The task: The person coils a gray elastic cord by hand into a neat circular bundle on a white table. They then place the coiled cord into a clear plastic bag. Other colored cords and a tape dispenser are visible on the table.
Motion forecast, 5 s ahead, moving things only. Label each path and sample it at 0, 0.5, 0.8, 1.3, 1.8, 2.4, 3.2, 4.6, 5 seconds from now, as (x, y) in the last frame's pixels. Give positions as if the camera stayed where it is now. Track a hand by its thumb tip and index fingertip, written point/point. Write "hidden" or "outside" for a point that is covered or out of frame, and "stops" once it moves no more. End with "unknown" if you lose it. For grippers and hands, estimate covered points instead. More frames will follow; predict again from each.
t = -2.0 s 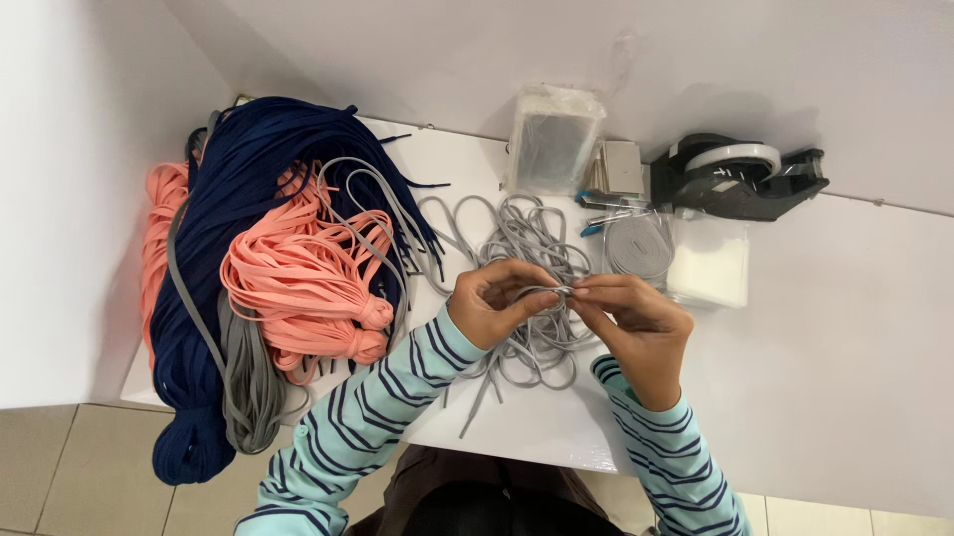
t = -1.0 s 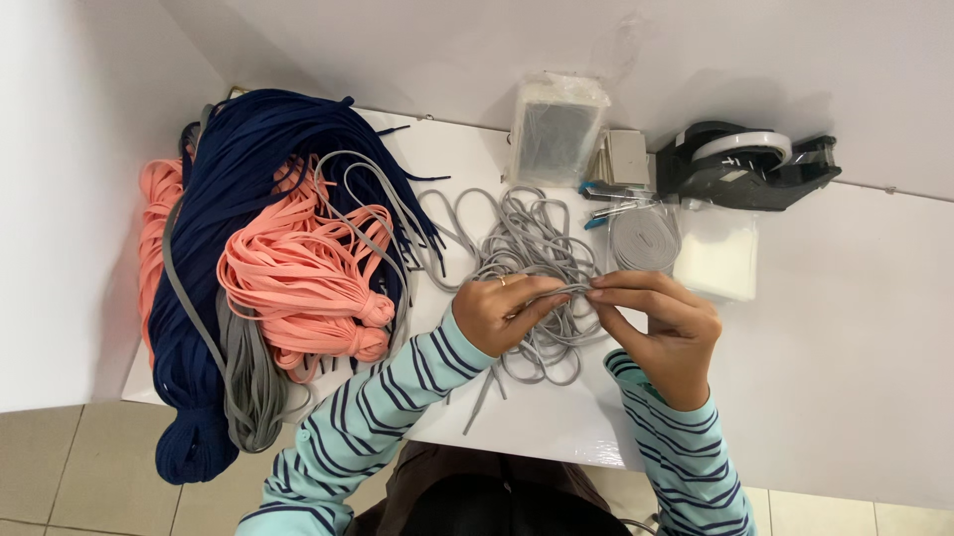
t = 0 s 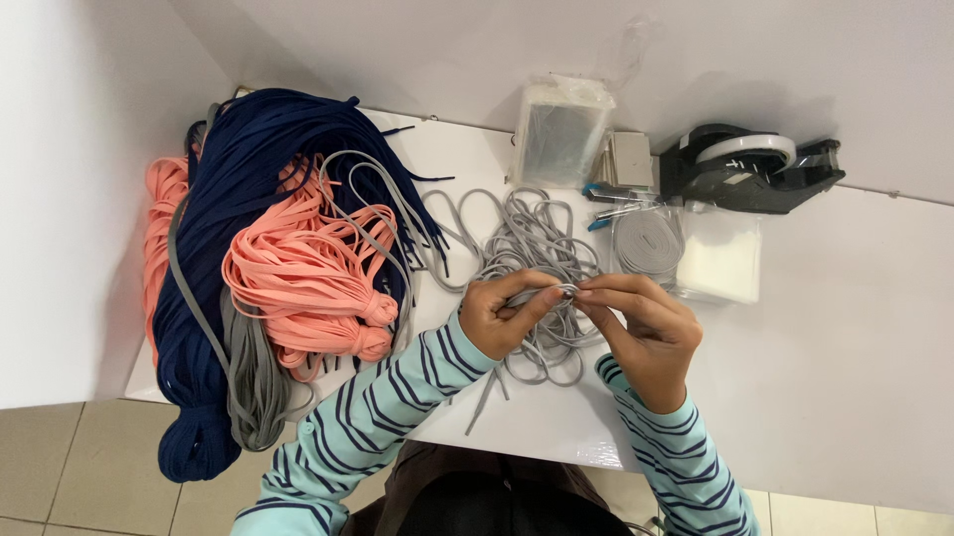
left hand: (555, 290)/(565, 289) (558, 283)/(571, 282) (556, 288)/(563, 291) (553, 285)/(572, 276) (556, 294)/(559, 270) (553, 290)/(548, 275) (565, 296)/(562, 277) (565, 293)/(567, 277) (571, 301)/(570, 277)
right hand: (578, 297)/(582, 298) (583, 299)/(588, 300) (574, 305)/(577, 306) (589, 288)/(585, 294) (572, 289)/(572, 302) (563, 292)/(563, 309) (562, 287)/(567, 302) (593, 286)/(598, 271) (590, 291)/(596, 276)

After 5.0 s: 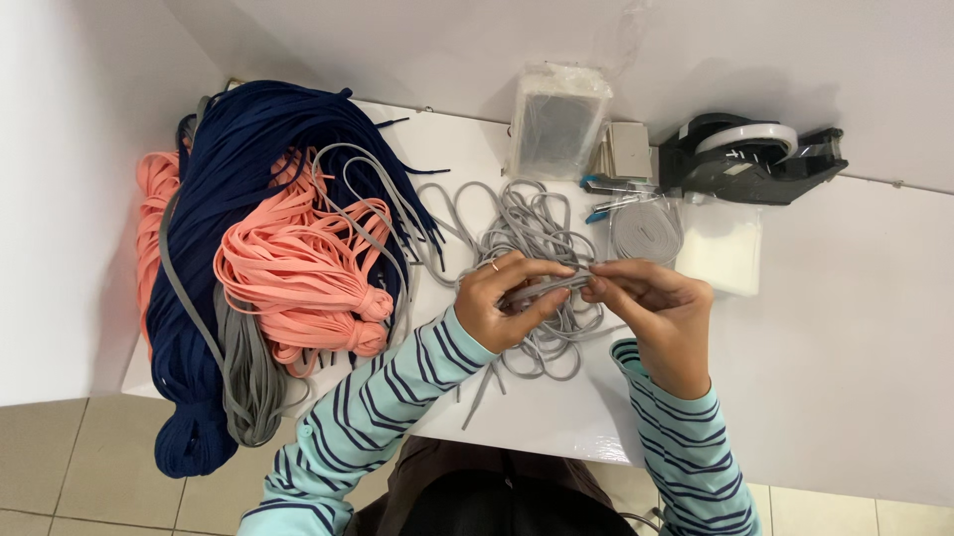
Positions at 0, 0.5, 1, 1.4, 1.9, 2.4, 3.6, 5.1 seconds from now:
gray flat elastic cord: (575, 280) (571, 288) (567, 282) (553, 275) (558, 274) (565, 270) (551, 279) (558, 285)
left hand: (566, 295)/(566, 271) (568, 291)/(572, 280) (566, 286)/(559, 275) (547, 275)/(543, 266) (549, 276)/(543, 263) (556, 277)/(550, 263) (517, 264)/(545, 266) (526, 270)/(557, 274)
right hand: (587, 286)/(592, 270) (585, 291)/(587, 277) (580, 288)/(587, 275) (560, 290)/(569, 282) (554, 287)/(569, 272) (563, 286)/(576, 261) (557, 293)/(566, 274) (550, 302)/(559, 288)

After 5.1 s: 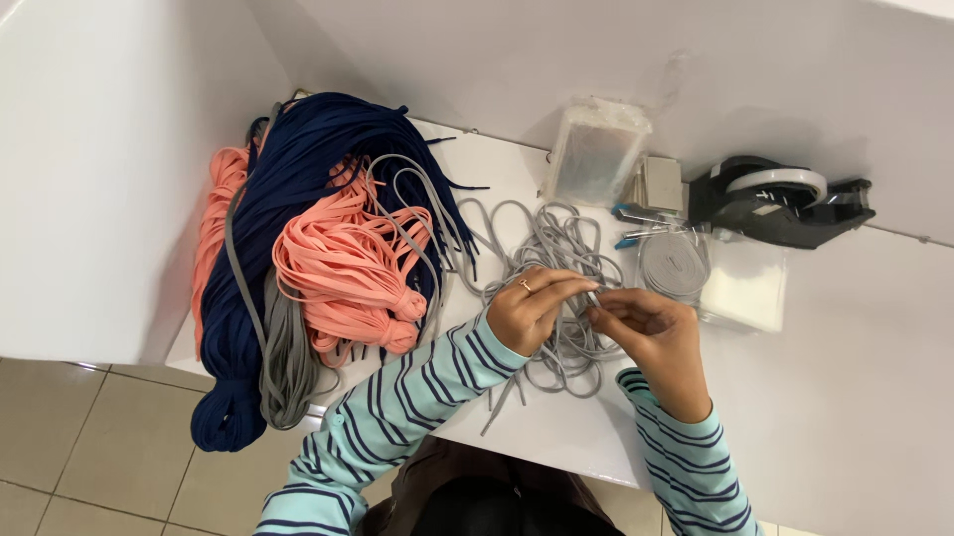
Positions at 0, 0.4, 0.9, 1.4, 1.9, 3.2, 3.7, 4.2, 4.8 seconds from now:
gray flat elastic cord: (592, 299) (609, 289) (602, 288) (587, 285) (592, 289) (598, 290) (601, 288) (605, 297) (589, 290)
left hand: (563, 281)/(594, 287) (580, 286)/(606, 288) (587, 291)/(592, 278) (585, 285)/(580, 274) (584, 291)/(583, 276) (583, 293)/(585, 276) (589, 293)/(589, 277) (595, 298)/(598, 289) (582, 286)/(576, 274)
right hand: (582, 316)/(591, 303) (607, 302)/(616, 283) (606, 291)/(612, 279) (596, 294)/(606, 285) (587, 304)/(602, 284) (602, 290)/(607, 279) (602, 292)/(606, 280) (601, 311)/(603, 296) (578, 303)/(585, 288)

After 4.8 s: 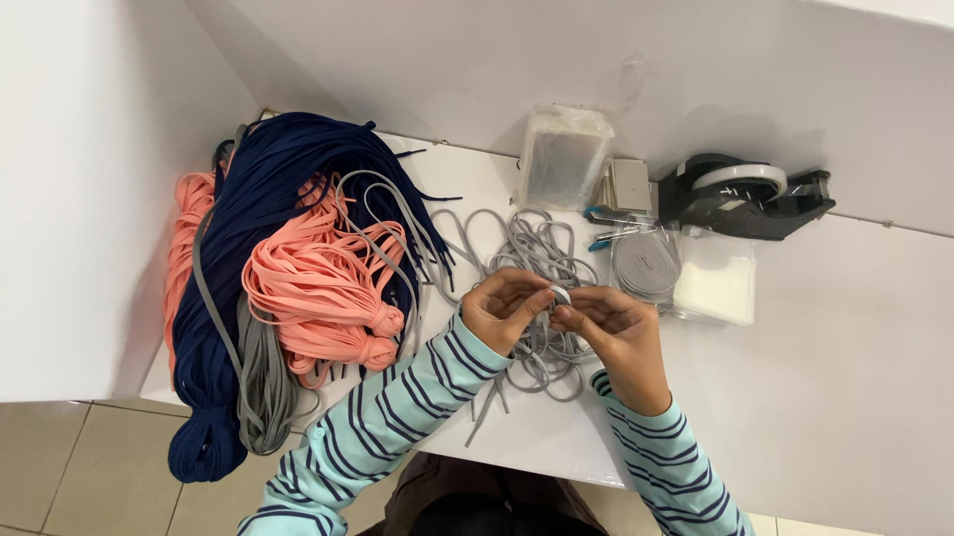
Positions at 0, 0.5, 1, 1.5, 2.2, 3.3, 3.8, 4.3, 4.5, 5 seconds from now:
left hand: (552, 292)/(546, 280) (555, 296)/(552, 285) (559, 300)/(565, 285) (549, 293)/(550, 280) (553, 295)/(550, 276) (552, 295)/(551, 282) (557, 299)/(562, 287) (554, 296)/(555, 287) (560, 300)/(559, 283) (551, 294)/(550, 279)
right hand: (549, 310)/(555, 294) (563, 301)/(565, 291) (567, 297)/(566, 282) (570, 295)/(569, 283) (558, 305)/(559, 289) (581, 291)/(575, 282) (571, 308)/(573, 292) (569, 315)/(574, 297) (567, 313)/(568, 297) (564, 296)/(568, 284)

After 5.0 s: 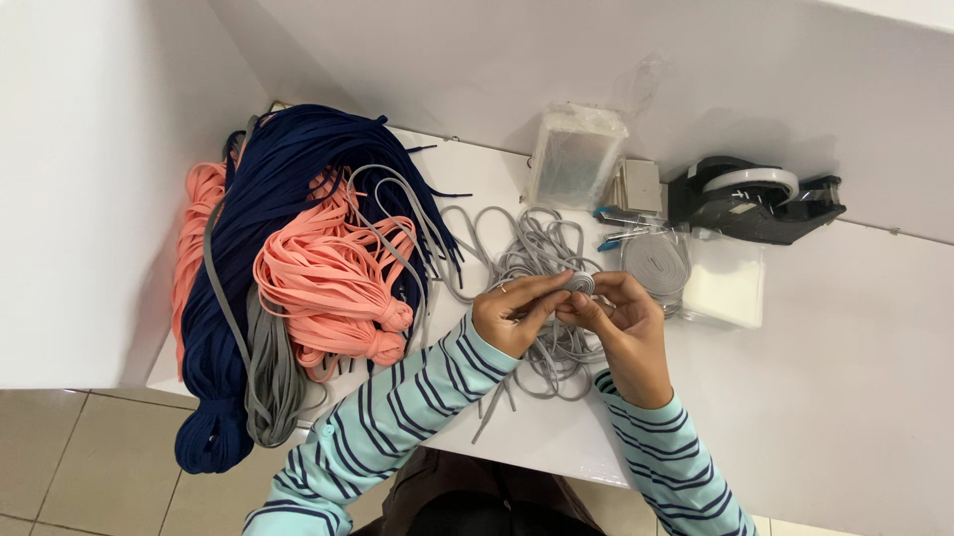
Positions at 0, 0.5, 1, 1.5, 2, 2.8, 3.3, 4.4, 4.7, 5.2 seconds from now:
gray flat elastic cord: (581, 284) (586, 287) (575, 289) (584, 288) (581, 289) (642, 276) (583, 306) stops
left hand: (566, 291)/(566, 276) (567, 296)/(569, 278) (557, 283)/(561, 271) (552, 286)/(569, 273) (564, 296)/(569, 278) (553, 288)/(564, 293) (569, 313)/(580, 297) (559, 292)/(570, 294) (561, 303)/(569, 298) (564, 302)/(566, 291)
right hand: (578, 294)/(582, 282) (595, 290)/(593, 279) (588, 295)/(588, 284) (600, 289)/(599, 279) (594, 291)/(593, 281) (647, 277)/(645, 271) (576, 312)/(577, 302) (584, 311)/(582, 302) stops

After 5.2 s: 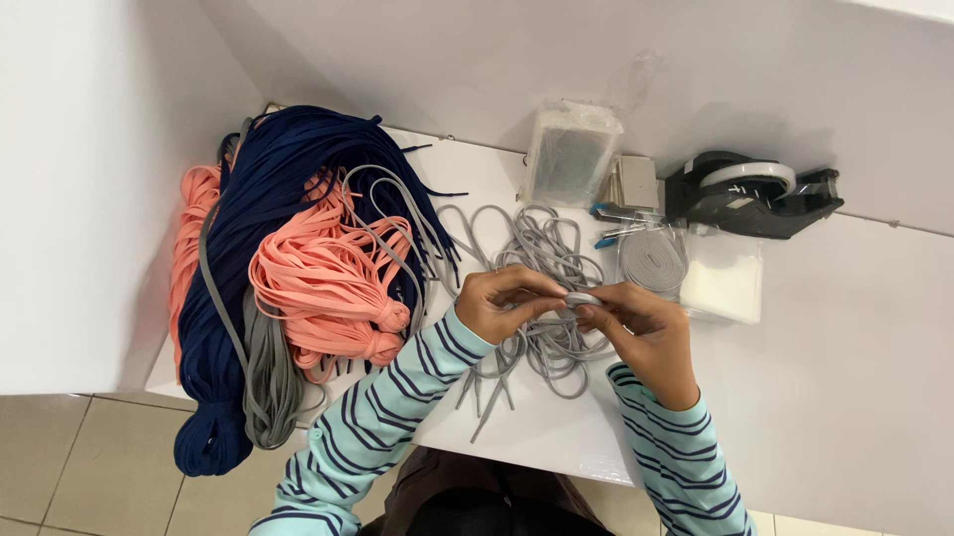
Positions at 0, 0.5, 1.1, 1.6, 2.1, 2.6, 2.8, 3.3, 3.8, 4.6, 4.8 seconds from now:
left hand: (560, 300)/(562, 288) (565, 294)/(558, 281) (565, 296)/(568, 278) (555, 293)/(567, 275) (568, 316)/(583, 274) (568, 305)/(575, 282) (570, 302)/(566, 282) (567, 304)/(570, 284) (564, 291)/(563, 271) stops
right hand: (582, 308)/(580, 298) (573, 301)/(580, 288) (592, 296)/(594, 280) (580, 309)/(582, 291) (596, 296)/(598, 279) (587, 305)/(591, 288) (571, 313)/(575, 295) (588, 299)/(587, 287) (603, 289)/(594, 280) (568, 300)/(570, 288) (569, 302)/(570, 290)

